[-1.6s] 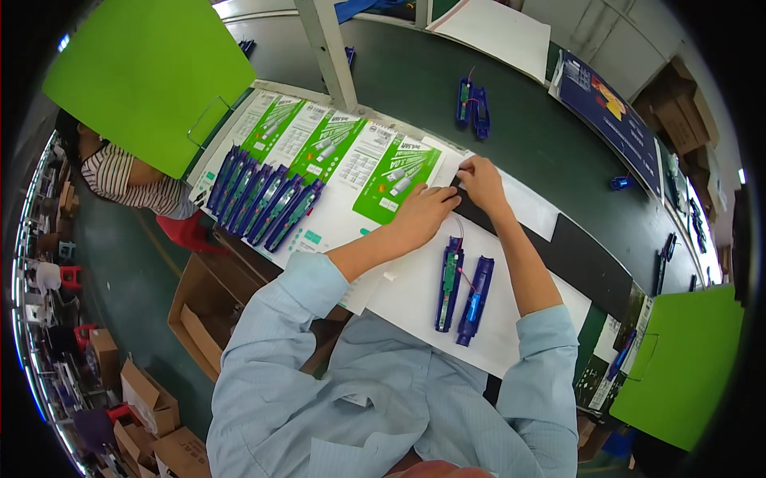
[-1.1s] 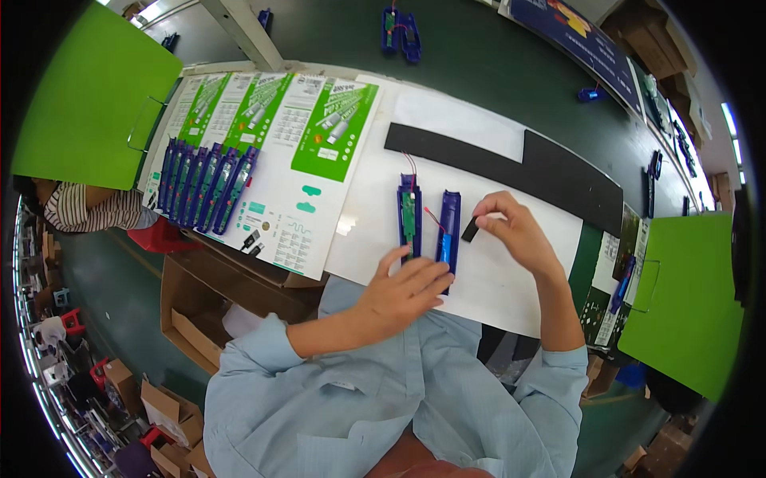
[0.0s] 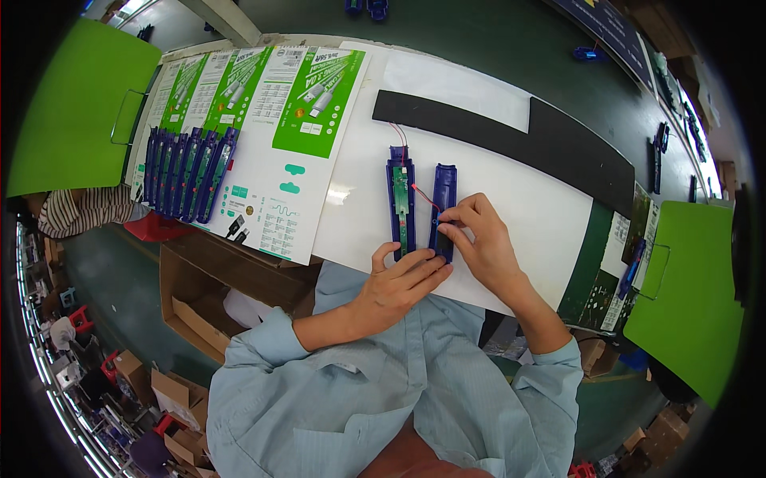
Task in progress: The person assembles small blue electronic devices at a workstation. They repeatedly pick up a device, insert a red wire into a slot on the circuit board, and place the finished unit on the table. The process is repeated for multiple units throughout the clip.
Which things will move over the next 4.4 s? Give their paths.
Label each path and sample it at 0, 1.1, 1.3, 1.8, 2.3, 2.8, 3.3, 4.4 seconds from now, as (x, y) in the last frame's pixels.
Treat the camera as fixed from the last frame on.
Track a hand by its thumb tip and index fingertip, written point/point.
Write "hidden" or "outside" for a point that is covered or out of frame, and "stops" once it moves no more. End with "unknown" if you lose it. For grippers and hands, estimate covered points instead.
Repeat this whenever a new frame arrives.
blue casing half with green circuit board: (401, 203) (400, 194) (398, 205) (402, 207) (406, 206) (406, 208) (406, 207) outside
blue casing half with battery: (443, 213) (441, 231) (443, 223) (434, 228) (431, 234) (428, 234) (430, 229) (464, 1)
left hand: (424, 284)/(446, 268) (421, 228)/(419, 220) (397, 232)/(397, 220) (405, 245)/(405, 227) (398, 274)/(409, 256) (395, 274)/(407, 257) (394, 272)/(406, 256) (437, 43)/(440, 26)
right hand: (443, 229)/(445, 217) (431, 215)/(431, 212) (429, 215)/(432, 210) (418, 218)/(417, 212) (417, 221)/(418, 218) (416, 219)/(418, 215) (414, 225)/(413, 220) (454, 22)/(470, 9)

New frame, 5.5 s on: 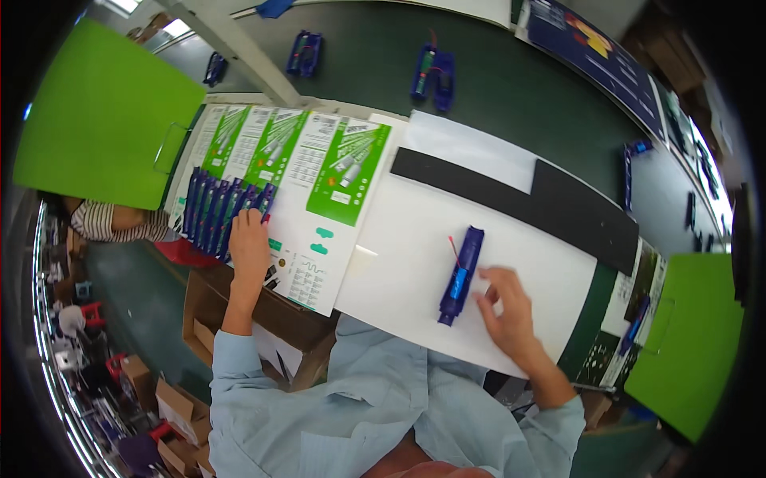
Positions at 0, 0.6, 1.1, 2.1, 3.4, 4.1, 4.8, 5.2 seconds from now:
blue casing half with green circuit board: (260, 210) (420, 268) (420, 268) (420, 269) (425, 265) (423, 260) (413, 274) (413, 274)
blue casing half with battery: (461, 275) (459, 281) (462, 285) (439, 289) stops
left hand: (265, 224)/(259, 218) (433, 251)/(437, 238) (440, 267)/(439, 262) (410, 304)/(411, 289) (409, 322)/(417, 299) (404, 326)/(413, 302) (494, 217)/(509, 195) (494, 213)/(510, 191)
right hand: (475, 298)/(480, 272) (456, 254)/(462, 252) (451, 270)/(452, 263) (424, 279)/(424, 274) (427, 290)/(421, 284) (449, 227)/(444, 211) (518, 211)/(525, 193) (519, 203)/(529, 193)

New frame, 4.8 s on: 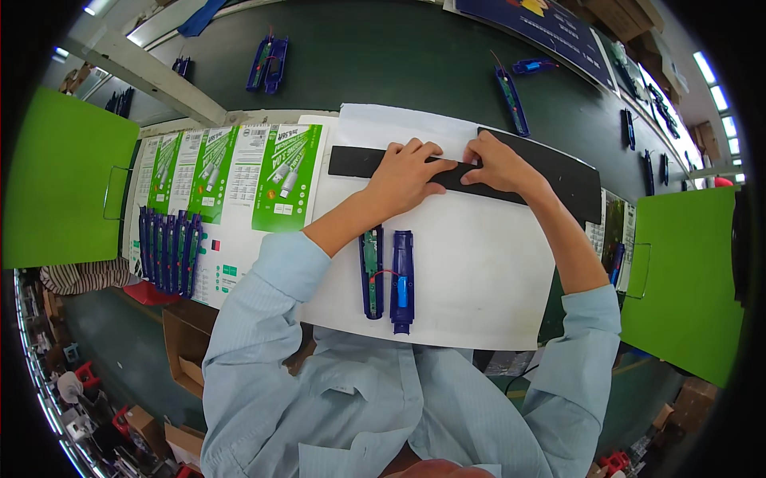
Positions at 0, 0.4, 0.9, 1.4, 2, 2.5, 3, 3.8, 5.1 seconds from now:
blue casing half with green circuit board: (372, 271) (372, 271) (376, 261) (374, 263) (375, 267) (368, 58) (280, 108) stops
blue casing half with battery: (402, 281) (402, 281) (404, 273) (399, 276) (397, 276) (385, 71) (298, 109) stops
blue casing half with green circuit board: (511, 100) (511, 100) (511, 100) (511, 100) (511, 100) (511, 100) (449, 73) (392, 283) (398, 260)
blue casing half with battery: (533, 66) (533, 66) (533, 66) (533, 66) (533, 66) (533, 66) (481, 42) (415, 283) (420, 275)
small black foam pad: hidden (460, 171) (407, 299) (397, 302) (400, 294) (377, 171) (356, 69) (356, 69) hidden
left hand: (442, 195)/(453, 169) (441, 191)/(453, 165) (402, 346)/(413, 322) (404, 345)/(414, 322) (391, 341)/(409, 324) (375, 128)/(383, 116) (468, 122)/(465, 107) (410, 238)/(410, 228) (398, 338)/(412, 327)
right hand: (466, 183)/(470, 164) (465, 175)/(473, 163) (417, 291)/(422, 282) (408, 290)/(413, 281) (438, 243)/(443, 224) (483, 81)/(487, 73) (470, 64)/(473, 47) (463, 218)/(466, 192) (425, 294)/(428, 287)

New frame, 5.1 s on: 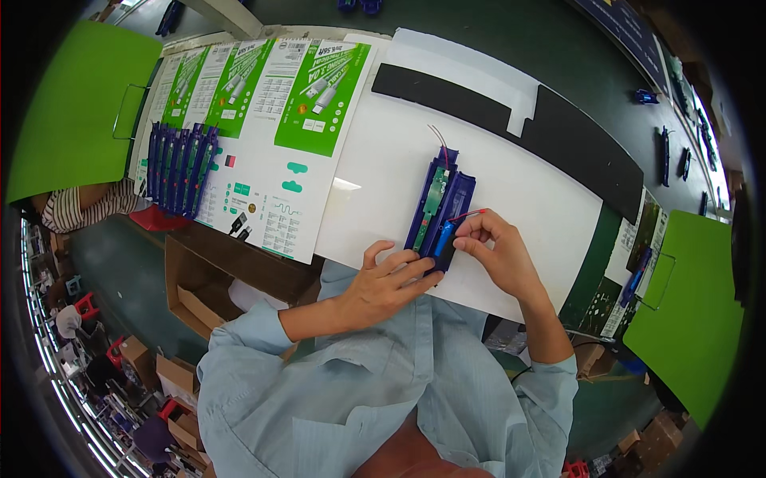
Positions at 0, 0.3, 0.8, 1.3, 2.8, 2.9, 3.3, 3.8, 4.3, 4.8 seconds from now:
blue casing half with green circuit board: (432, 203) (433, 204) (438, 205) (432, 201) (435, 204) (434, 206) (436, 206) (437, 204) (449, 181) outside
blue casing half with battery: (452, 223) (453, 223) (456, 227) (449, 231) (459, 231) (456, 232) (454, 232) (456, 231) (482, 203) (497, 9)
small black foam pad: (448, 250) (443, 248) (452, 245) (449, 252) hidden hidden hidden hidden hidden (505, 15)
left hand: (417, 288)/(436, 279) (416, 287)/(437, 278) (418, 285)/(441, 275) (437, 222)/(437, 212) (424, 274)/(433, 250) (422, 273)/(432, 250) (414, 270)/(431, 252) (414, 268)/(431, 251) (420, 257)/(436, 241) (500, 127)/(510, 98)
right hand: (456, 245)/(460, 237) (453, 240)/(458, 234) (458, 214)/(453, 211) (449, 219)/(450, 214) (442, 222)/(445, 220) (442, 222)/(445, 220) (440, 221)/(444, 217) (441, 222)/(440, 215) (464, 218)/(468, 184) (549, 25)/(572, 22)

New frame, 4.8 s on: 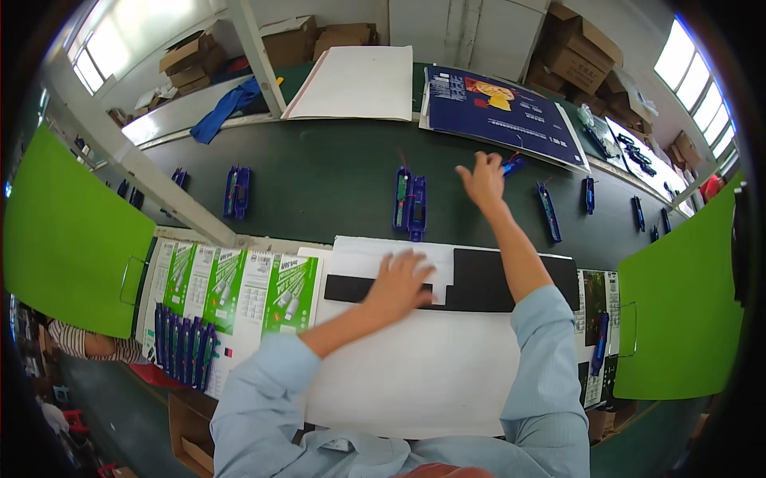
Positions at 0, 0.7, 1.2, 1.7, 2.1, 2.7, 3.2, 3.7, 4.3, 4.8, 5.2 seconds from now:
blue casing half with green circuit board: (548, 212) (475, 296) (403, 361) (389, 376) (390, 384) (390, 384) (394, 366) (394, 367) (390, 378) stops
blue casing half with battery: (511, 165) (534, 187) (402, 341) (414, 369) (415, 373) (415, 373) (420, 365) (420, 366) (416, 374) stops
small black foam pad: hidden hidden hidden hidden hidden (436, 304) (422, 385) (420, 384) (414, 391) stops
left hand: (428, 294)/(430, 268) (422, 323)/(435, 310) (405, 351)/(402, 332) (383, 364)/(380, 339) (422, 315)/(422, 295) (413, 320)/(411, 301) (405, 424)/(421, 411) (405, 423)/(421, 411) (397, 369)/(409, 363) (397, 375)/(395, 371) (393, 393)/(391, 380)
right hand: (456, 173)/(476, 158) (537, 210)/(537, 193) (421, 376)/(406, 356) (413, 411)/(408, 387) (438, 298)/(439, 282) (444, 304)/(447, 301) (427, 380)/(428, 375) (423, 373)/(424, 364) (405, 371)/(408, 367) (406, 373)/(405, 369) (409, 379)/(409, 375)

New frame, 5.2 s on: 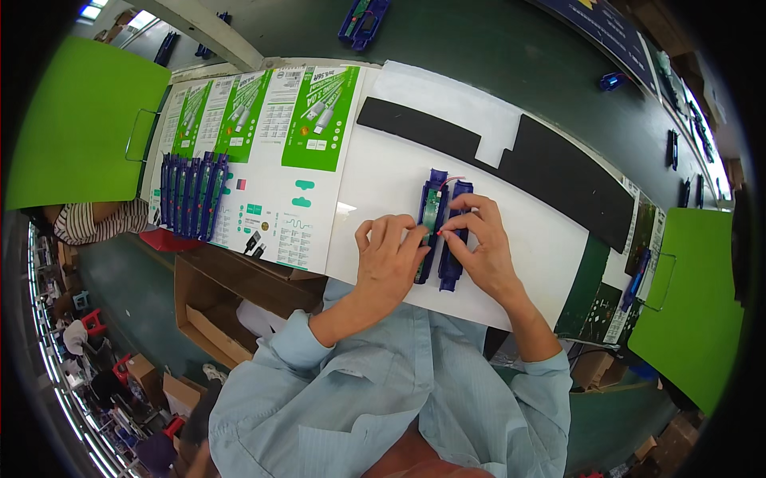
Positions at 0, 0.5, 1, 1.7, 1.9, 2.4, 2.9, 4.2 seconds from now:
blue casing half with green circuit board: (430, 225) (424, 215) (430, 223) (427, 222) (428, 217) (426, 211) (450, 43) (436, 35)
blue casing half with battery: (455, 237) (438, 251) (442, 249) (435, 252) (437, 252) (441, 245) (475, 57) (457, 43)
blue casing half with battery: (612, 81) (612, 81) (612, 81) (612, 81) (612, 81) (612, 81) (612, 81) (508, 211)
left hand: (425, 250)/(427, 231) (425, 261)/(428, 249) (421, 290)/(424, 269) (418, 288)/(422, 269) (418, 287)/(421, 268) (410, 279)/(413, 264) (451, 86)/(452, 76) (196, 223)/(198, 220)
right hand: (447, 235)/(449, 229) (437, 239)/(434, 233) (438, 240)/(438, 235) (432, 243)/(433, 241) (437, 241)/(438, 224) (430, 276)/(445, 232) (465, 78)/(470, 64) (530, 237)/(536, 221)

